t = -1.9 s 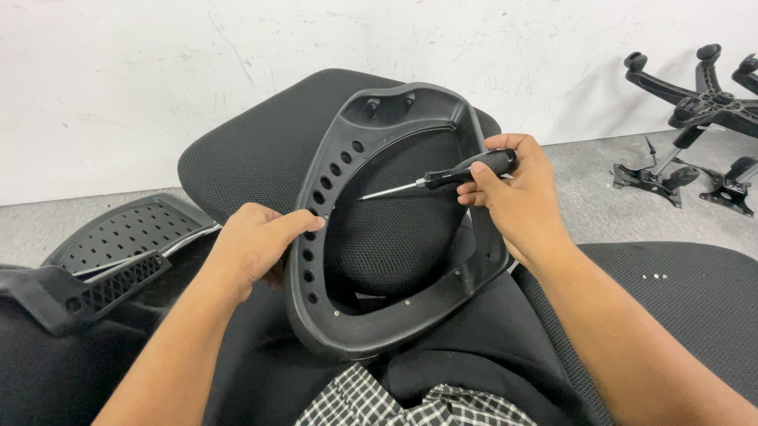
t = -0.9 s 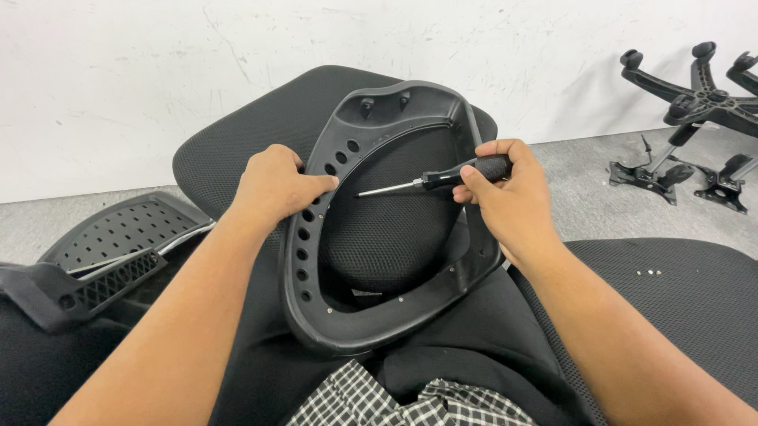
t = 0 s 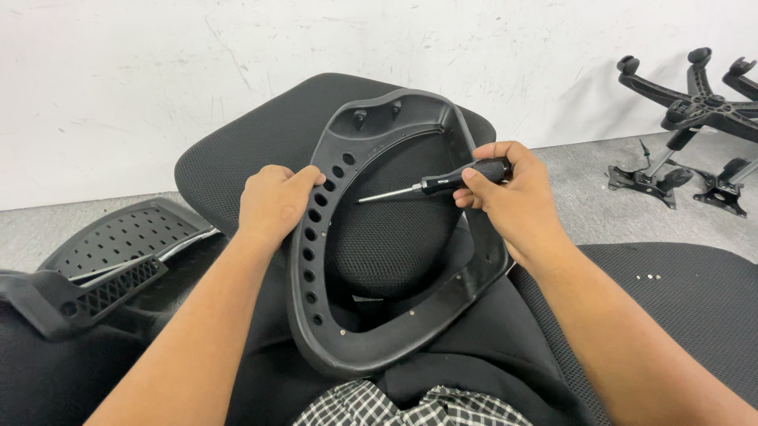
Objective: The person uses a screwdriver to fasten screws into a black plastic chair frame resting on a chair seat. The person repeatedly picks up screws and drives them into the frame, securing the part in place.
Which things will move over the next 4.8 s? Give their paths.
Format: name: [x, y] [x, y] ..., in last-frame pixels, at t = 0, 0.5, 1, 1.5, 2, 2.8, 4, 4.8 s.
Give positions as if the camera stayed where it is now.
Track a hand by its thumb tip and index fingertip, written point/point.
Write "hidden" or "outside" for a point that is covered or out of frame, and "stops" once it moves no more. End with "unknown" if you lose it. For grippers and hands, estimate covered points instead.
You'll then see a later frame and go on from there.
black-handled screwdriver: [437, 183] [437, 180] [443, 169] [459, 168] [454, 171] [477, 177] [569, 243] [549, 276]
left hand: [319, 174]/[305, 204] [318, 178]/[302, 210] [345, 166]/[325, 158] [443, 173]/[433, 190] [467, 223]/[442, 189] [494, 197]/[465, 194] [588, 211]/[581, 240] [557, 264]/[561, 267]
right hand: [466, 171]/[475, 155] [469, 166]/[477, 149] [483, 140]/[495, 116] [506, 135]/[516, 106] [492, 143]/[515, 110] [542, 154]/[536, 138] [610, 193]/[593, 199] [592, 245]/[588, 232]

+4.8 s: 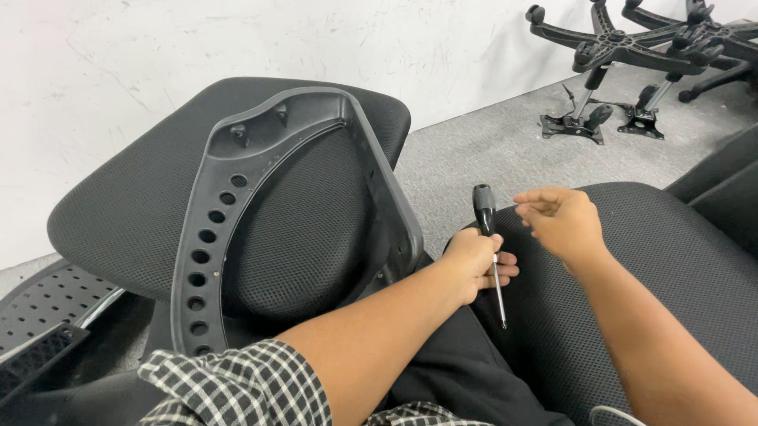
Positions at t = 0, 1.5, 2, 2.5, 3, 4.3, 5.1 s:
black-handled screwdriver: [491, 252] [484, 252] [483, 252] [481, 252] [483, 253] [488, 258] [488, 227]
small silver screw: hidden hidden [572, 226] hidden hidden hidden [529, 209]
left hand: [496, 239]/[501, 240] [481, 238]/[486, 249] [481, 238]/[486, 249] [481, 236]/[480, 242] [484, 238]/[485, 245] [490, 243]/[493, 250] [511, 207]/[501, 216]
right hand: [523, 214]/[518, 202] [561, 231]/[564, 229] [562, 228]/[568, 224] [567, 232]/[563, 225] [564, 223]/[567, 225] [568, 227]/[568, 233] [544, 203]/[540, 195]

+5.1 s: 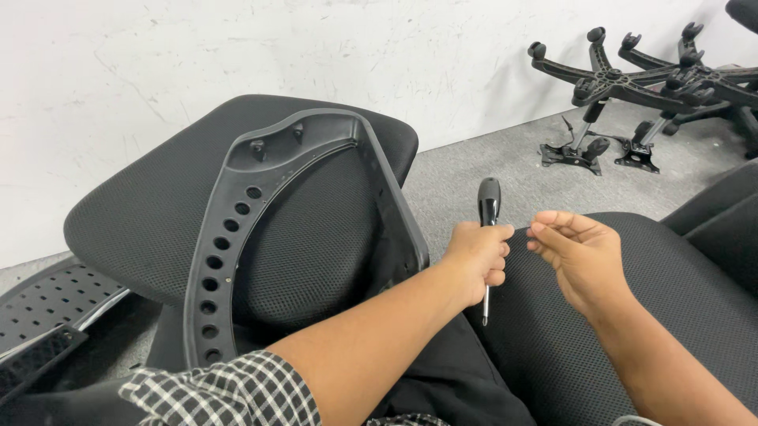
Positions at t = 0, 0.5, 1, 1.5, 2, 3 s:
black-handled screwdriver: [488, 246] [467, 202] [368, 202] [328, 229] [348, 191] [374, 178]
small silver screw: [528, 231] [499, 198] [403, 199] hidden hidden [275, 199]
left hand: [511, 228]/[501, 236] [496, 194]/[487, 208] [398, 201]/[382, 202] [349, 228]/[338, 236] [286, 222]/[288, 239] [261, 191]/[272, 209]
right hand: [542, 225]/[538, 218] [510, 200]/[513, 192] [411, 205]/[418, 195] [365, 178]/[362, 160] [412, 156]/[403, 153] [438, 157]/[425, 150]

